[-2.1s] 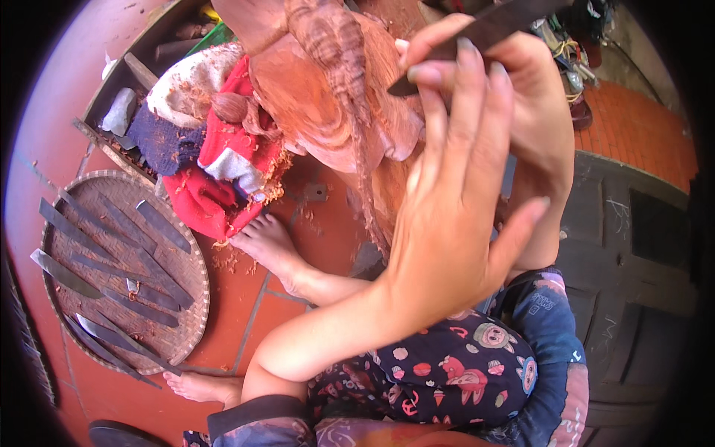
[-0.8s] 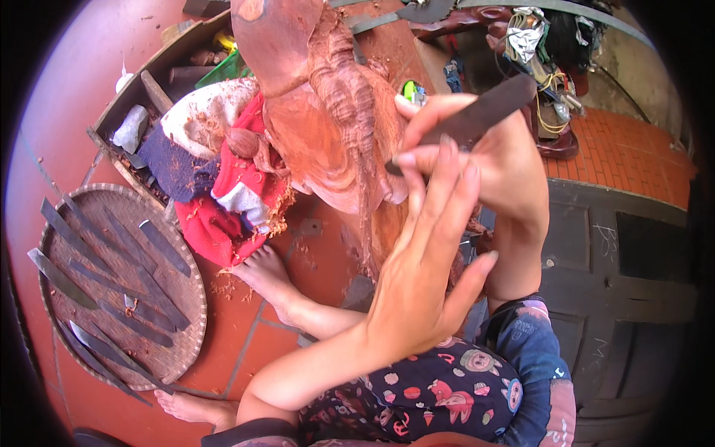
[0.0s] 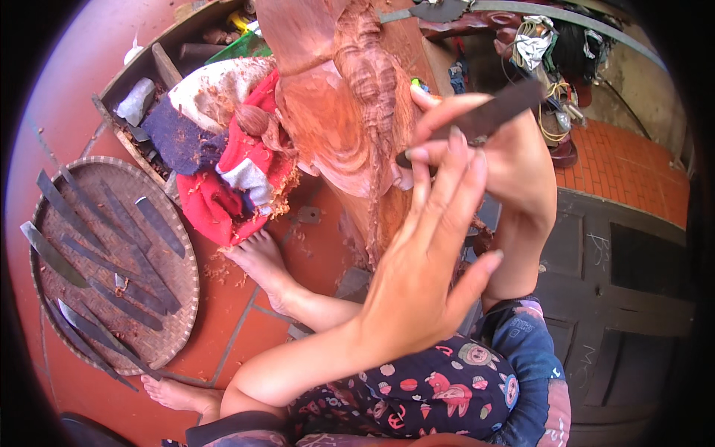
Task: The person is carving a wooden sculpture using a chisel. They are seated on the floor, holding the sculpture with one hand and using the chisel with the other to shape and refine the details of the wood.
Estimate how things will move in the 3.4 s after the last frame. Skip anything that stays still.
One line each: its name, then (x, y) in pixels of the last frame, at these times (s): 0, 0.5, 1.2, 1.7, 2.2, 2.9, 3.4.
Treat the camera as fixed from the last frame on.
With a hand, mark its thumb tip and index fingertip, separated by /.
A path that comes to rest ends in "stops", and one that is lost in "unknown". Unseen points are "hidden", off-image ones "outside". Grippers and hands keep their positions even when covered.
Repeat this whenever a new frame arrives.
flat steel blade with rounded ends: (474, 123) (492, 129) (467, 179) (477, 183) (489, 154) (513, 164) (504, 176)
left hand: (491, 241)/(485, 138) (491, 259)/(492, 154) (455, 299)/(455, 197) (467, 294)/(476, 184) (470, 265)/(483, 162) (494, 296)/(510, 194) (485, 293)/(486, 198)
right hand: (422, 144)/(420, 131) (433, 136)/(433, 116) (416, 172)/(413, 158) (417, 170)/(416, 155) (436, 147)/(432, 133) (491, 147)/(476, 126) (444, 157)/(451, 152)

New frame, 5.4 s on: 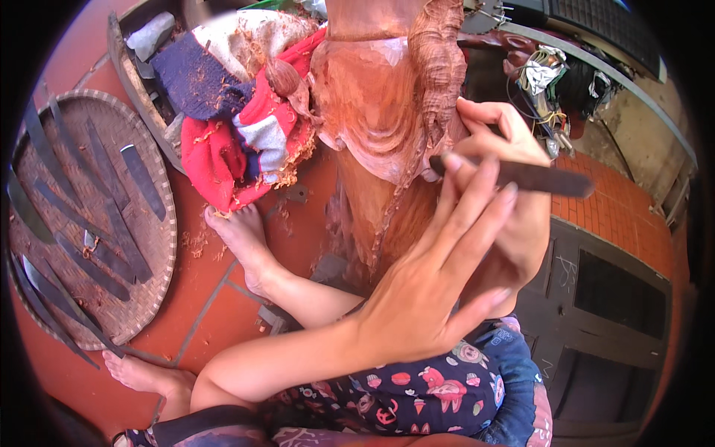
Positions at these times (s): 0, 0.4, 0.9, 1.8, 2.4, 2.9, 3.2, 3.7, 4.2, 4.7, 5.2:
flat steel blade with rounded ends: (512, 175) (518, 146) (524, 152) (530, 123) (565, 134) (526, 112) (497, 105) (469, 116) (471, 124) (483, 122) (482, 108)
left hand: (498, 284)/(519, 180) (495, 271)/(512, 168) (508, 259)/(525, 150) (507, 241)/(532, 149) (500, 235)/(547, 175) (513, 222)/(551, 151) (505, 207)/(535, 136) (522, 223)/(549, 144) (525, 226)/(554, 143) (521, 226)/(560, 154) (523, 230)/(558, 142)
right hand: (443, 160)/(457, 145) (450, 147)/(461, 131) (458, 140)/(467, 123) (481, 121)/(477, 106) (456, 119)/(453, 105) (457, 125)/(460, 116) (466, 138)/(467, 129) (462, 139)/(461, 130) (459, 146)/(454, 135) (460, 149)/(453, 137) (457, 143)/(448, 128)

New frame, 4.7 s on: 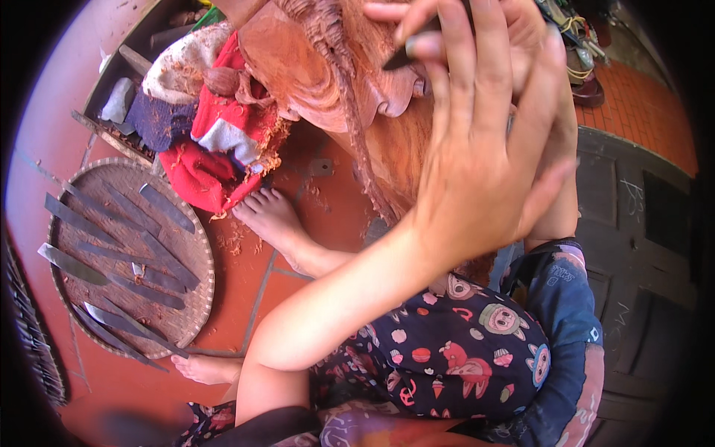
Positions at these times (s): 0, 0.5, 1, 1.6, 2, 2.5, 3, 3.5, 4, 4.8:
flat steel blade with rounded ends: (428, 31) (412, 17) (405, 25) (510, 7) (578, 186) hidden (144, 317) stops
flat steel blade with pointed tip and square end: (168, 208) (168, 208) (168, 208) (168, 208) (168, 208) (168, 208) (168, 208) (168, 208) (152, 242) (493, 61)
left hand: (552, 153)/(555, 38) (552, 158)/(543, 21) (536, 144)/(525, 26) (538, 163)/(546, 46) (471, 204)/(471, 179) (65, 246)/(62, 235) (166, 314)/(165, 322) (168, 234)/(162, 246) (166, 243)/(164, 246) (521, 252)/(530, 144)
right hand: (427, 75)/(416, 65) (421, 70)/(407, 57) (422, 63)/(403, 51) (463, 20)/(433, 1) (513, 222)/(501, 183) (474, 170)/(462, 105) (446, 181)/(414, 138) (446, 183)/(413, 150) (460, 206)/(443, 145) (444, 90)/(434, 75)

